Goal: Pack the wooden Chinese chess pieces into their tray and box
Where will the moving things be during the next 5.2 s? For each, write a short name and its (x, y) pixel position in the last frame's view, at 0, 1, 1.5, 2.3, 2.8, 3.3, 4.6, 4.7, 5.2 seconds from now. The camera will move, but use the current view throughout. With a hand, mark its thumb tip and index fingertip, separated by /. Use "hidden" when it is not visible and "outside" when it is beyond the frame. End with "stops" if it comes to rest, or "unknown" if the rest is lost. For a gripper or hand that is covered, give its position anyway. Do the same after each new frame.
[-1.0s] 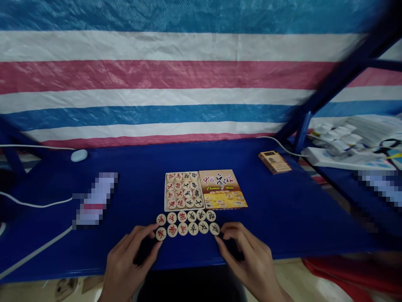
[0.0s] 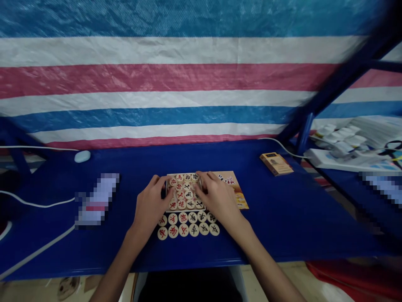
wooden chess piece, red character: (171, 180) (184, 247) stops
wooden chess piece, black character: (195, 178) (195, 244) stops
wooden chess piece, red character: (180, 177) (180, 177) (180, 177) (179, 182) (166, 245) (170, 248) (173, 245) stops
wooden chess piece, black character: (188, 177) (188, 177) (188, 177) (187, 184) (211, 244) (209, 247) (206, 242) stops
left hand: (172, 187)/(172, 179) (176, 254)/(182, 240) (170, 238)/(176, 225) (178, 186)/(178, 181) (160, 249)/(161, 241) (166, 252)/(167, 242) (170, 179)/(171, 179) (173, 182)/(174, 182) (177, 187)/(176, 184)
right hand: (197, 183)/(197, 174) (204, 257)/(196, 244) (208, 241)/(201, 234) (189, 187)/(188, 181) (216, 253)/(212, 237) (216, 258)/(207, 237) (194, 187)/(192, 186) (194, 187)/(192, 186) (190, 189)/(192, 184)

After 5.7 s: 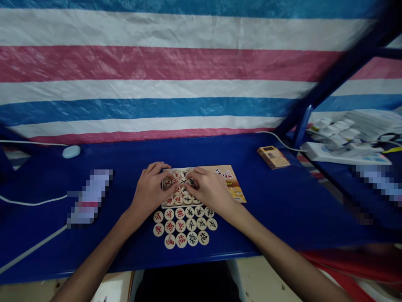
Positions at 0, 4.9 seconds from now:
right hand: (186, 183)/(188, 179) (199, 170)/(195, 164)

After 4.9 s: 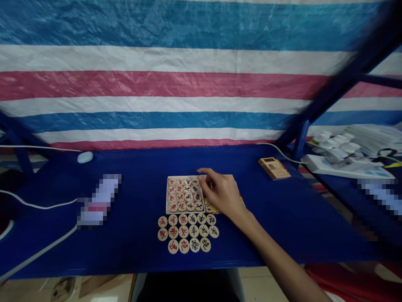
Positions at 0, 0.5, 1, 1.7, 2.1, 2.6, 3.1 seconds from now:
wooden chess piece, red character: (180, 197) (180, 197) (180, 197) (180, 194) (181, 193) (183, 220) (183, 219)
wooden chess piece, black character: (188, 197) (188, 197) (188, 197) (188, 196) (189, 194) (193, 219) (193, 218)
right hand: (202, 178)/(198, 173) (209, 189)/(205, 183) (191, 190)/(192, 187) (188, 198)/(192, 197) (190, 196)/(194, 197) (201, 228)/(193, 212) (210, 222)/(204, 209)

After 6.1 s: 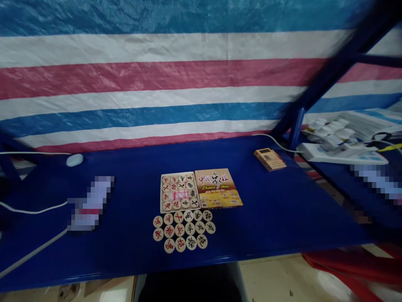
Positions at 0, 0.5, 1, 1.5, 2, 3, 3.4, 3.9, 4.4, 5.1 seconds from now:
wooden chess piece, red character: (174, 186) (173, 187) (173, 187) (173, 187) (173, 187) (168, 219) stops
wooden chess piece, black character: (182, 185) (181, 186) (181, 186) (182, 186) (181, 186) (200, 216) (198, 214) stops

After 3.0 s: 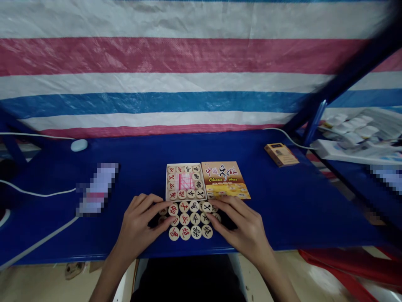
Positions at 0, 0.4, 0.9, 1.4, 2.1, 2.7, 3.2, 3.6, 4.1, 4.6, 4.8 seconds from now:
wooden chess piece, red character: (180, 169) (180, 169) (180, 169) (178, 170) (179, 172) (150, 206) (161, 210) stops
wooden chess piece, black character: (188, 169) (188, 169) (188, 169) (188, 169) (187, 172) (224, 209) (216, 208) stops
left hand: (170, 215)/(172, 205) (168, 214)/(172, 204) (166, 161)/(169, 165) (174, 170)/(175, 170) (180, 176)/(180, 171) (148, 211)/(150, 202) (157, 216)/(162, 202) (156, 215)/(162, 201) (145, 206)/(153, 200) (170, 167)/(169, 169) (167, 171)/(164, 176)
right hand: (213, 215)/(210, 204) (215, 213)/(209, 206) (203, 164)/(199, 163) (193, 169)/(191, 167) (188, 174)/(189, 169) (227, 217)/(228, 207) (224, 218)/(221, 205) (227, 218)/(221, 205) (233, 211)/(227, 202) (198, 169)/(198, 173) (199, 173)/(202, 179)

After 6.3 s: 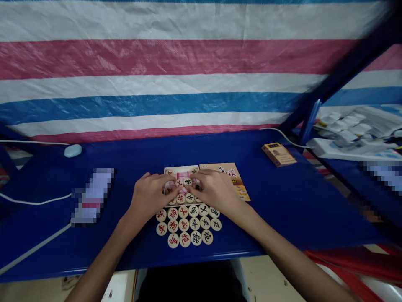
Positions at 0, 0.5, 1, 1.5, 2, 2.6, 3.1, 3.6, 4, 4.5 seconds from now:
wooden chess piece, red character: (178, 183) (178, 179) (179, 228) (183, 227) stops
wooden chess piece, black character: (188, 181) (187, 178) (203, 228) (196, 225) stops
wooden chess piece, red character: (169, 173) (169, 173) (169, 173) (169, 173) (169, 173) (169, 173) (168, 173) (170, 177) (178, 181) (180, 181)
wooden chess piece, black character: (194, 171) (194, 171) (194, 171) (194, 171) (194, 171) (194, 171) (194, 172) (191, 177) stops
left hand: (179, 187)/(175, 181) (177, 184)/(176, 175) (175, 232)/(177, 221) (179, 235)/(186, 223) (176, 232)/(184, 222) (162, 208)/(167, 201) (171, 176)/(173, 174) (171, 179)/(169, 174) (179, 186)/(177, 179) (178, 187)/(180, 177)
right hand: (189, 186)/(191, 179) (190, 184)/(189, 175) (206, 235)/(204, 221) (204, 237)/(196, 223) (204, 234)/(196, 222) (210, 205)/(203, 198) (196, 174)/(196, 175) (191, 179)/(194, 174) (187, 185)/(188, 175) (192, 185)/(189, 176)

